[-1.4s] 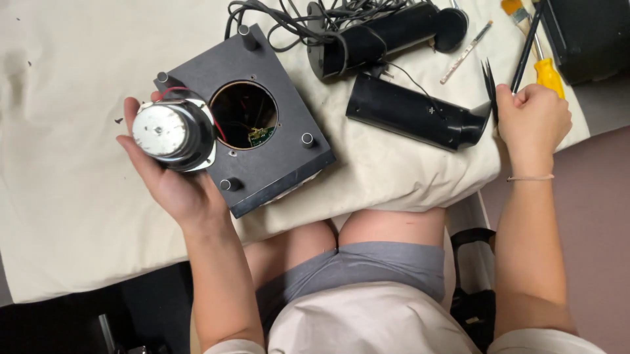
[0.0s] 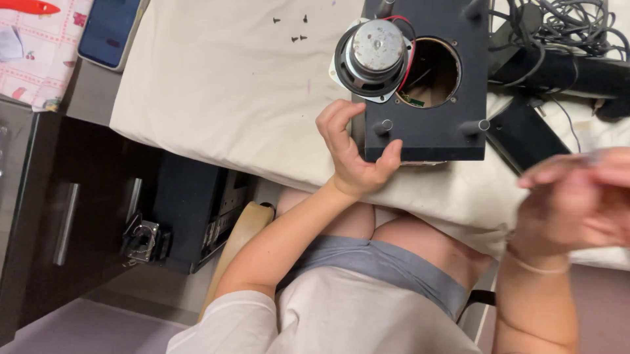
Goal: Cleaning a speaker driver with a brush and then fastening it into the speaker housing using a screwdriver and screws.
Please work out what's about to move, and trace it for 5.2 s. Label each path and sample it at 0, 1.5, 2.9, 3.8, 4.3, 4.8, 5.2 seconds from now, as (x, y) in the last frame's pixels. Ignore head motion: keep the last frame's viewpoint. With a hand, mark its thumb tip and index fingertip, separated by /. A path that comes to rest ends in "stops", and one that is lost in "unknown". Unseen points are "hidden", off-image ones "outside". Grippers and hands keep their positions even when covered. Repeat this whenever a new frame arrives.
black box speaker housing: (428, 87) (427, 85) (428, 83) (419, 93) (413, 113) (413, 113) (419, 111)
small brush with clear pink handle: (589, 159) (454, 181) (421, 188) (410, 77) (394, 53) (380, 63) (393, 56)
left hand: (395, 142)/(360, 110) (394, 172)/(373, 114) (390, 169)/(373, 113) (402, 170)/(362, 123) stops
right hand: (583, 176)/(577, 160) (414, 151)/(430, 156) (399, 158)/(410, 162) (371, 105)/(377, 121) (373, 92)/(398, 108) (356, 99)/(385, 117) (372, 71)/(387, 96)

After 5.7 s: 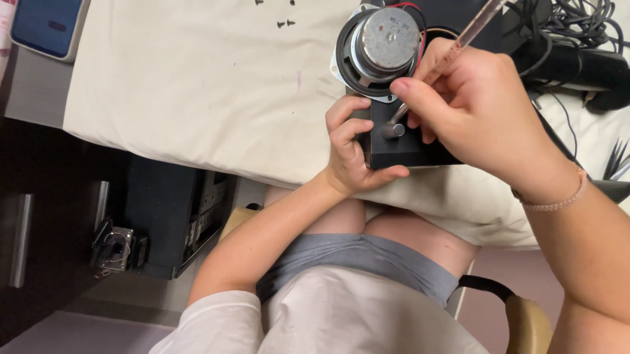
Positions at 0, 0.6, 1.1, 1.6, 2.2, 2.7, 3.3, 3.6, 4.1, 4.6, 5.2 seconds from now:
small brush with clear pink handle: (451, 57) (507, 70) (510, 99) (507, 154) (593, 189) (549, 190) (555, 176) (506, 194) (532, 205) (561, 190) (522, 209)
left hand: (403, 173)/(365, 125) (401, 173)/(363, 126) (400, 172)/(378, 126) (400, 171)/(386, 122) (393, 171)/(382, 119) (391, 171)/(358, 111) (391, 172)/(366, 115) (393, 176)/(365, 119) (395, 177)/(366, 119) (397, 174)/(370, 118) (397, 173)/(374, 116)
right hand: (398, 84)/(421, 101) (421, 81)/(453, 115) (429, 91)/(449, 115) (432, 127)/(435, 131) (562, 154)/(554, 129) (516, 148)/(516, 159) (534, 146)/(547, 139) (491, 162)/(502, 168) (500, 163)/(490, 157) (540, 161)/(530, 137) (512, 161)/(502, 153)

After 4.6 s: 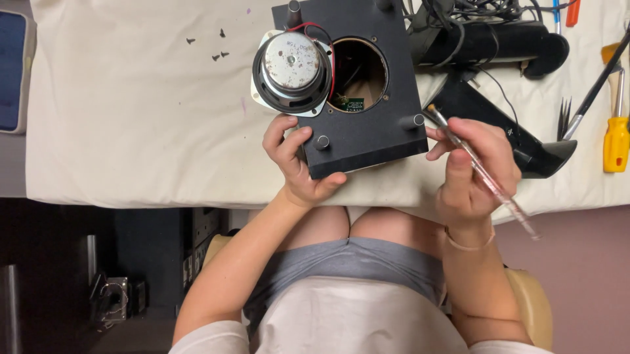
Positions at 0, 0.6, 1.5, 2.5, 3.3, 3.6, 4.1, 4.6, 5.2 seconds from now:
round speaker driver with metal magnet: (292, 72) (292, 72) (292, 72) (292, 72) (292, 72) (292, 72) (292, 72) (292, 72) (301, 82)
small brush with clear pink handle: (482, 172) (449, 197) (474, 46) (430, 42) (490, 56) (484, 61) (528, 69) (493, 94) outside
left hand: (342, 183)/(307, 134) (340, 182)/(309, 132) (343, 181)/(312, 133) (341, 180)/(308, 133) (341, 180)/(309, 132) (340, 180)/(308, 132) (341, 180)/(309, 132) (304, 211)/(264, 136) (324, 108)/(281, 54)
right hand: (456, 149)/(447, 127) (431, 154)/(422, 148) (427, 70)/(449, 69) (401, 66)/(413, 73) (447, 80)/(454, 83) (443, 82)/(452, 86) (464, 85)/(470, 94) (449, 113)/(451, 126) outside

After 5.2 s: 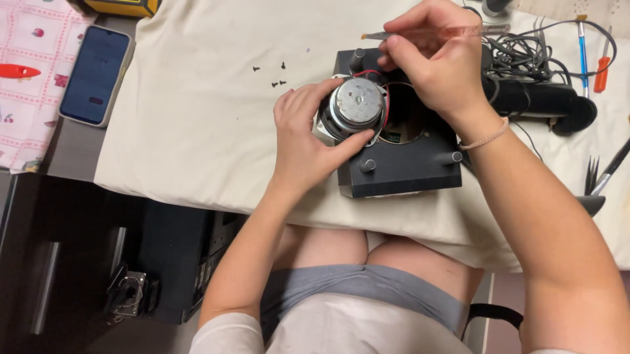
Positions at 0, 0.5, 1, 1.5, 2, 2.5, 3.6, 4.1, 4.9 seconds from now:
round speaker driver with metal magnet: (352, 109) (364, 115) (446, 99) (438, 123) stops
black box speaker housing: (402, 128) (402, 128) (397, 123) (395, 125) (396, 123) (394, 122) (398, 123) (398, 123) (388, 123)
small brush with clear pink handle: (435, 33) (405, 103) (514, 85) (469, 120) (429, 58) (411, 72) (423, 61) (420, 65) (404, 25)
left hand: (371, 133)/(342, 85) (380, 135)/(343, 97) (372, 132)/(332, 74) (360, 136)/(334, 82) stops
right hand: (389, 38)/(391, 33) (365, 145)/(394, 93) (464, 124)/(497, 77) (467, 145)/(462, 129) (404, 60)/(396, 49) (398, 76)/(401, 77) (408, 62)/(406, 64) (403, 64)/(405, 68) (372, 30)/(364, 28)

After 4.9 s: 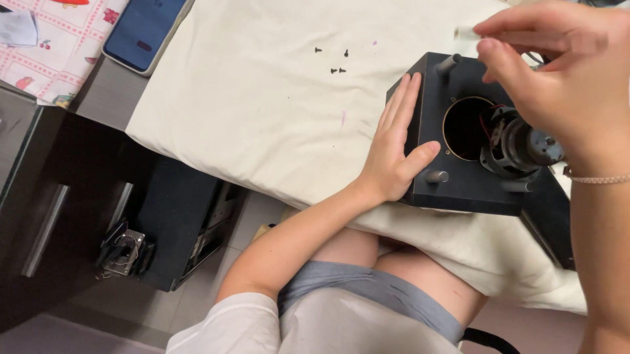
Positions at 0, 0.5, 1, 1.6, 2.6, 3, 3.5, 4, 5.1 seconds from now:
black box speaker housing: (465, 136) (463, 138) (466, 138) (466, 137) (466, 137) (465, 137) (465, 137) (465, 138) (477, 141)
small brush with clear pink handle: (530, 38) (445, 26) (453, 40) (483, 37) (621, 65) (604, 57) (564, 59) (545, 56) (607, 145)
left hand: (438, 142)/(418, 78) (435, 142)/(416, 80) (435, 143)/(417, 79) (435, 141)/(417, 79) (435, 142)/(418, 81) (435, 142)/(417, 80) (434, 142)/(418, 81) (435, 142)/(419, 80) (447, 134)/(444, 86)
right hand: (490, 36)/(481, 32) (428, 55)/(447, 56) (460, 8)/(488, 37) (498, 9)/(505, 73) (567, 53)/(567, 67) (592, 45)/(579, 77) (580, 40)/(571, 57) (560, 45)/(545, 51) (528, 181)/(583, 141)

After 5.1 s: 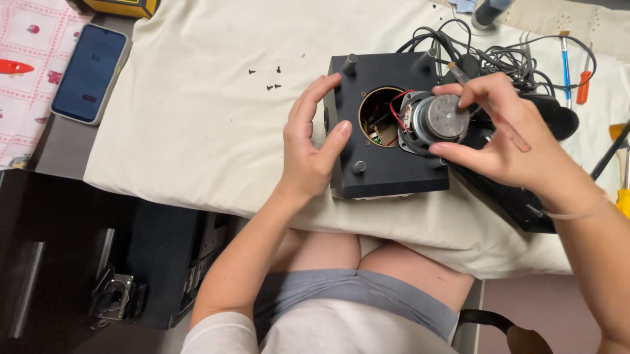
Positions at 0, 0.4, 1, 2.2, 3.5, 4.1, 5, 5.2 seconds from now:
round speaker driver with metal magnet: (433, 121) (447, 81) (420, 111) (396, 120) (408, 126) (398, 119) (396, 140) (396, 137)
black box speaker housing: (387, 125) (398, 132) (398, 132) (398, 132) (398, 132) (398, 132) (395, 114) (394, 113)
small brush with clear pink handle: (489, 106) (543, 62) (503, 103) (514, 123) (487, 85) (510, 121) (462, 103) (457, 107)
left hand: (345, 123)/(335, 81) (439, 136)/(407, 65) (436, 159)/(410, 112) (393, 153)/(415, 92) (437, 85)/(384, 100) (394, 155)/(382, 98) (425, 104)/(442, 48) (426, 95)/(434, 39)
right hand: (436, 152)/(470, 106) (480, 60)/(503, 58) (419, 142)/(463, 105) (460, 132)/(490, 117) (431, 115)/(463, 96) (461, 120)/(494, 114) (419, 118)/(456, 98) (417, 118)/(451, 100)

